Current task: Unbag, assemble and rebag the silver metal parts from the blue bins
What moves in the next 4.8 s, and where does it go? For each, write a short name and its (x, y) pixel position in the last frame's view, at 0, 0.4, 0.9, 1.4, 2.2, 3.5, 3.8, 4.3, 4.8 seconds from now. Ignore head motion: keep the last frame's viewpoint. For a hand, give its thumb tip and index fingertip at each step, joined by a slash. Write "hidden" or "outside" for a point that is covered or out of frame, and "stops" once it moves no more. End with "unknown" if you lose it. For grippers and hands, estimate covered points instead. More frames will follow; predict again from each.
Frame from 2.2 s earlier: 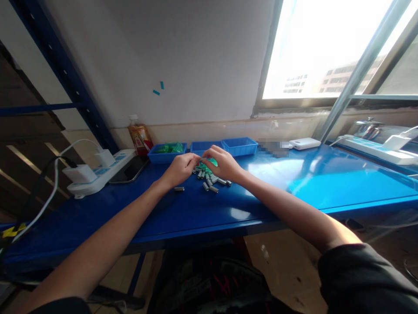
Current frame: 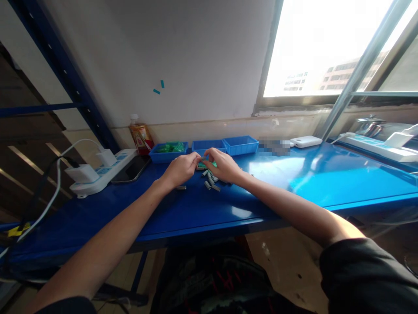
green plastic bag: (209, 165) (209, 165) (209, 165) (198, 155) (202, 163) hidden hidden hidden (206, 165)
silver metal sleeve: (181, 188) (181, 188) (181, 188) (181, 188) (181, 188) (181, 188) (181, 188) (190, 172) (198, 158)
silver metal part: (202, 158) (213, 145) hidden hidden hidden hidden hidden hidden hidden
left hand: (201, 159)/(201, 164) (205, 167)/(204, 164) (207, 167)/(206, 170) (196, 151)/(198, 157) (198, 152)/(201, 162) (166, 151)/(163, 153) (169, 149)/(167, 152) (199, 172)/(197, 173) (201, 155)/(202, 155)
right hand: (204, 162)/(204, 159) (213, 148)/(215, 140) (213, 157)/(211, 160) (198, 166)/(201, 170) (213, 164)/(201, 156) (201, 174)/(197, 165) (199, 178)/(195, 170) (199, 176)/(197, 167) (206, 161)/(205, 162)

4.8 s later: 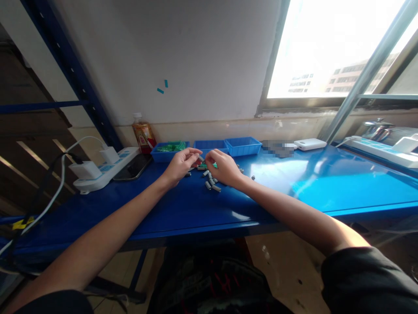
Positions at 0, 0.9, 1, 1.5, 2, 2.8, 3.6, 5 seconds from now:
silver metal part: hidden hidden hidden hidden (190, 168) (198, 161) (199, 158) hidden
left hand: (202, 155)/(203, 155) (206, 162)/(206, 157) (208, 165)/(205, 158) (200, 155)/(201, 164) (189, 179)/(189, 175) (199, 158)/(199, 158) (197, 153)/(195, 167) (204, 165)/(201, 162)
right hand: (207, 161)/(206, 162) (206, 156)/(211, 166) (207, 155)/(211, 165) (205, 162)/(202, 158) (220, 146)/(223, 147) (200, 167)/(201, 166) (203, 158)/(203, 160) (202, 160)/(206, 168)

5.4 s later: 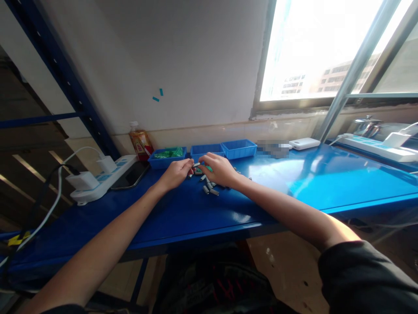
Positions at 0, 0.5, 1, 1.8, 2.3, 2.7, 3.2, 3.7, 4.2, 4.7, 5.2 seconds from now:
silver metal part: hidden (192, 174) (197, 168) (197, 164) hidden hidden hidden hidden hidden hidden hidden
left hand: (194, 161)/(193, 172) (191, 176)/(189, 176) (197, 166)/(196, 173) (197, 164)/(198, 170) (185, 173)/(186, 171) (194, 167)/(194, 165) (195, 164)/(196, 166) (164, 166)/(154, 174) (195, 170)/(198, 168) (193, 170)/(194, 180) (159, 168)/(149, 173)
right hand: (200, 165)/(199, 163) (218, 149)/(221, 149) (200, 170)/(199, 167) (199, 166)/(199, 164) (210, 159)/(211, 154) (197, 173)/(197, 167) (198, 168)/(200, 167) (199, 168)/(201, 168) (198, 165)/(201, 173) (197, 172)/(195, 171) (199, 166)/(200, 171)

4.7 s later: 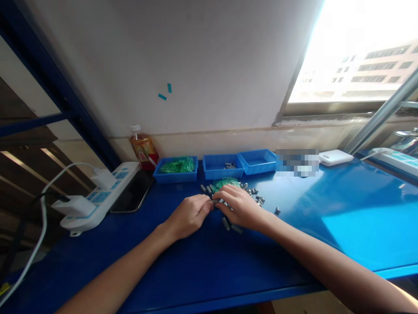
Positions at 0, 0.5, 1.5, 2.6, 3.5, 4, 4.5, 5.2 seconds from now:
left hand: (211, 201)/(211, 210) (167, 189)/(155, 190) (218, 192)/(217, 201) (203, 193)/(204, 185) (202, 190)/(200, 188) (218, 201)/(217, 199) (219, 206)/(220, 200) (178, 177)/(170, 169)
right hand: (216, 204)/(213, 200) (221, 197)/(220, 201) (221, 200)/(218, 194) (218, 201)/(218, 197) (217, 203)/(216, 199) (221, 205)/(220, 201) (220, 203)/(225, 207) (221, 200)/(225, 203)

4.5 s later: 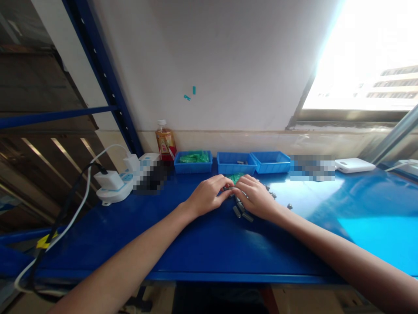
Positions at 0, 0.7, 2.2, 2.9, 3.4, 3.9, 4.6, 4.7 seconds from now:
left hand: (233, 192)/(234, 188) (194, 167)/(187, 160) (146, 170)/(152, 165) (145, 174)/(153, 164) (144, 175)/(153, 166) (142, 177)/(150, 170) (238, 181)/(239, 182) (234, 180)/(234, 187)
right hand: (234, 190)/(237, 196) (234, 188)/(238, 192) (233, 193)/(237, 198) (234, 192)/(238, 197) (234, 192)/(238, 197) (234, 192)/(238, 197) (242, 180)/(244, 184) (239, 186)/(239, 181)

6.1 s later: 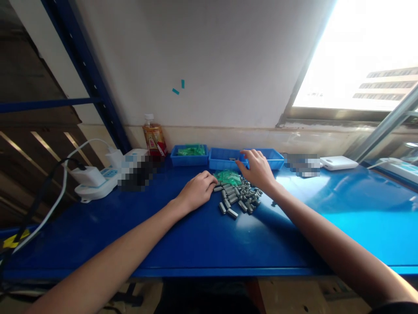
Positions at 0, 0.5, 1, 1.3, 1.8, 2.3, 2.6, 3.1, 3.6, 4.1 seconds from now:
silver metal part: hidden hidden (216, 184) (217, 180) (220, 172) hidden hidden hidden hidden hidden
left hand: (214, 183)/(217, 184) (217, 183)/(215, 188) (217, 185)/(217, 181) (217, 183)/(215, 184) (212, 174)/(215, 174) (213, 184)/(210, 183) (219, 178)/(216, 184) (211, 180)/(213, 176) (215, 174)/(215, 182) (221, 208)/(223, 207)
right hand: (236, 160)/(238, 153) (220, 187)/(219, 182) (234, 159)/(237, 154) (223, 181)/(223, 176) (225, 169)/(226, 172) (224, 177)/(223, 173) (219, 186)/(216, 181) (232, 165)/(234, 159) (220, 178)/(218, 176) (235, 171)/(236, 167)

